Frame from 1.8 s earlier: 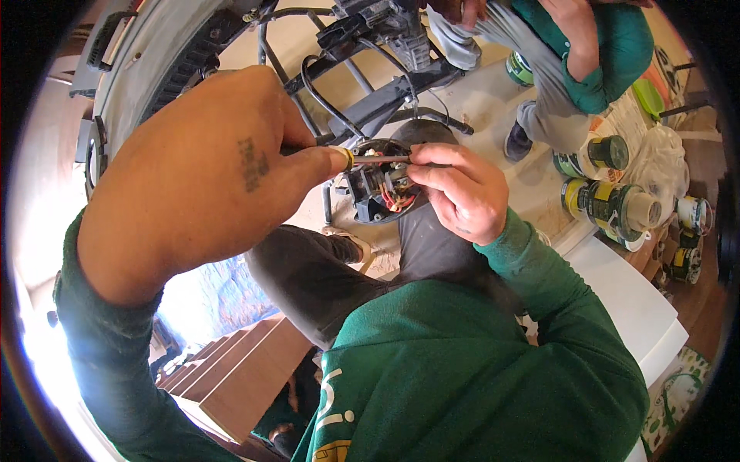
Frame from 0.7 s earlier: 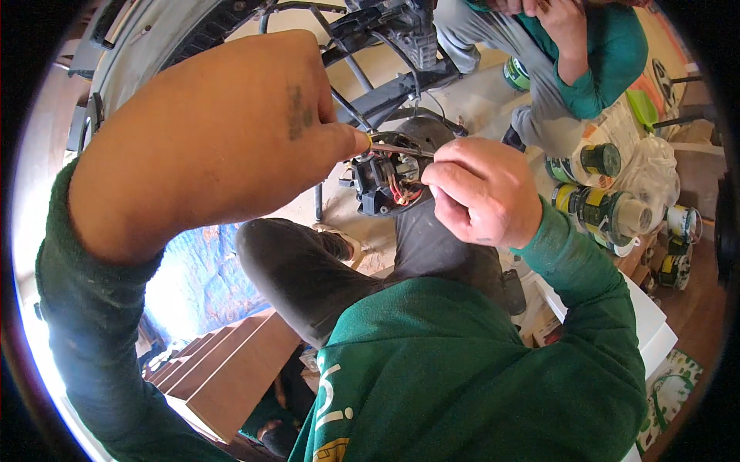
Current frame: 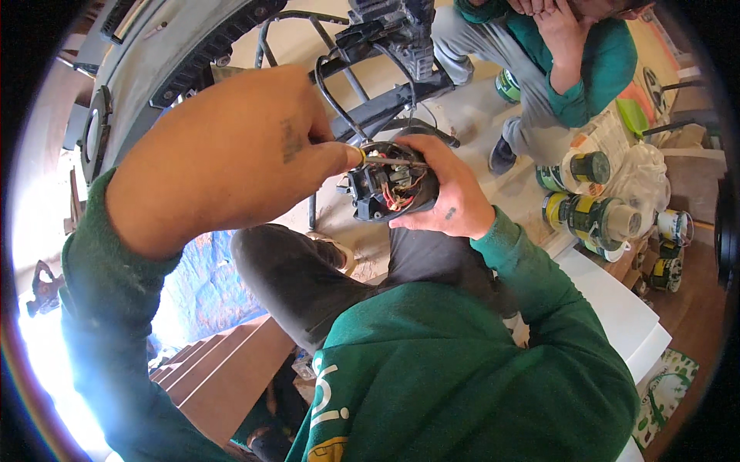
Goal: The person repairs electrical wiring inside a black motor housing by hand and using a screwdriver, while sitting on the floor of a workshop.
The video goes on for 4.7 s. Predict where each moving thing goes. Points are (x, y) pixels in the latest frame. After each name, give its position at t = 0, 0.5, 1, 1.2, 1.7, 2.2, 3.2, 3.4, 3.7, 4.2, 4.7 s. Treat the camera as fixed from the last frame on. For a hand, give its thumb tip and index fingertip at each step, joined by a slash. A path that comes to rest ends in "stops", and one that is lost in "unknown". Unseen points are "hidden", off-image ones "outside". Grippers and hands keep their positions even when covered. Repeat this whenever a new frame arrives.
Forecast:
yellow and black screwdriver: (367, 158) (350, 167) (331, 173) (323, 176) (324, 172) (315, 175) (290, 192) (297, 191) (293, 190) (300, 180) (291, 209)
left hand: (342, 152)/(293, 154) (327, 162)/(278, 194) (310, 172)/(255, 211) (303, 173)/(250, 211) (303, 171)/(252, 206) (289, 172)/(247, 211) (254, 198)/(226, 234) (259, 192)/(227, 233) (258, 171)/(221, 233) (245, 224)/(231, 177) (255, 234)/(225, 257)
right hand: (397, 223)/(402, 138) (396, 219)/(401, 141) (397, 217)/(402, 142) (396, 217)/(402, 145) (401, 220)/(399, 160) stops

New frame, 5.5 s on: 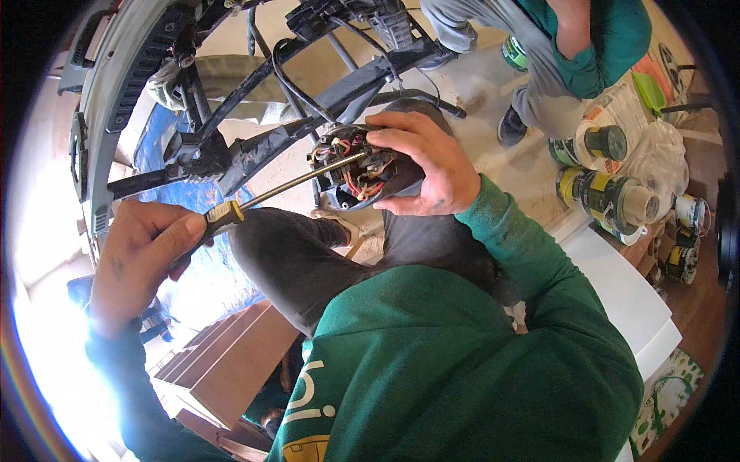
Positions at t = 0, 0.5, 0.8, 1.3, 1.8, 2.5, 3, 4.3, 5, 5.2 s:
yellow and black screwdriver: (245, 207) (233, 180) (237, 182) (247, 186) (241, 193) (217, 173) (289, 174) (278, 182) (270, 246) (170, 281)
black motor housing with wiring: (363, 167) (366, 168) (366, 167) (361, 167) (362, 168) (364, 166) (358, 168) (351, 158) (322, 143) (331, 153)
left hand: (202, 222)/(199, 256) (200, 199)/(179, 196) (204, 211)/(178, 200) (204, 218)/(174, 194) (198, 206)/(176, 246) (200, 219)/(236, 210) (281, 212)/(304, 187) (288, 215)/(300, 204) (282, 262)/(281, 255) (185, 301)/(176, 287)
right hand: (386, 201)/(369, 134) (393, 199)/(378, 136) (380, 166)/(380, 138) (380, 161)/(385, 143) (390, 153)/(390, 142) (394, 157)/(394, 143) (402, 154)/(392, 141) (354, 203)/(360, 111) (326, 180)/(330, 93) (335, 194)/(338, 109)

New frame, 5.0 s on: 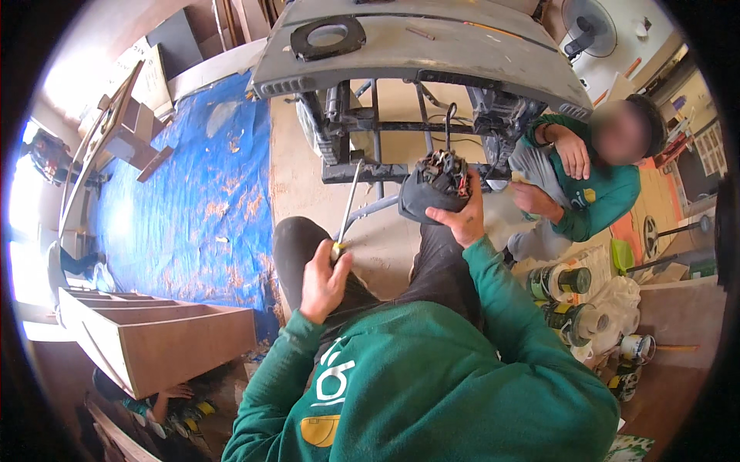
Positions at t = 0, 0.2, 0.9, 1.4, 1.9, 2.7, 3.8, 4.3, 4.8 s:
yellow and black screwdriver: (340, 238) (279, 189) (318, 5) hidden hidden (351, 15) hidden hidden hidden
black motor housing with wiring: (436, 189) (438, 198) (437, 209) (435, 209) (430, 206) (396, 165) (433, 113) (439, 79) (423, 80)
left hand: (350, 253)/(342, 251) (282, 214)/(276, 199) (308, 13)/(309, 7) (341, 12)/(334, 9) (280, 36)/(277, 14) (356, 140)/(381, 144) (432, 124)/(411, 117) (432, 102)/(383, 81) (443, 152)/(412, 101)
right hand: (428, 212)/(456, 165) (428, 224)/(453, 176) (428, 239)/(455, 188) (428, 240)/(453, 186) (419, 237)/(450, 185) (425, 239)/(443, 181) (455, 90)/(438, 94) (452, 63)/(426, 67) (442, 60)/(424, 70)

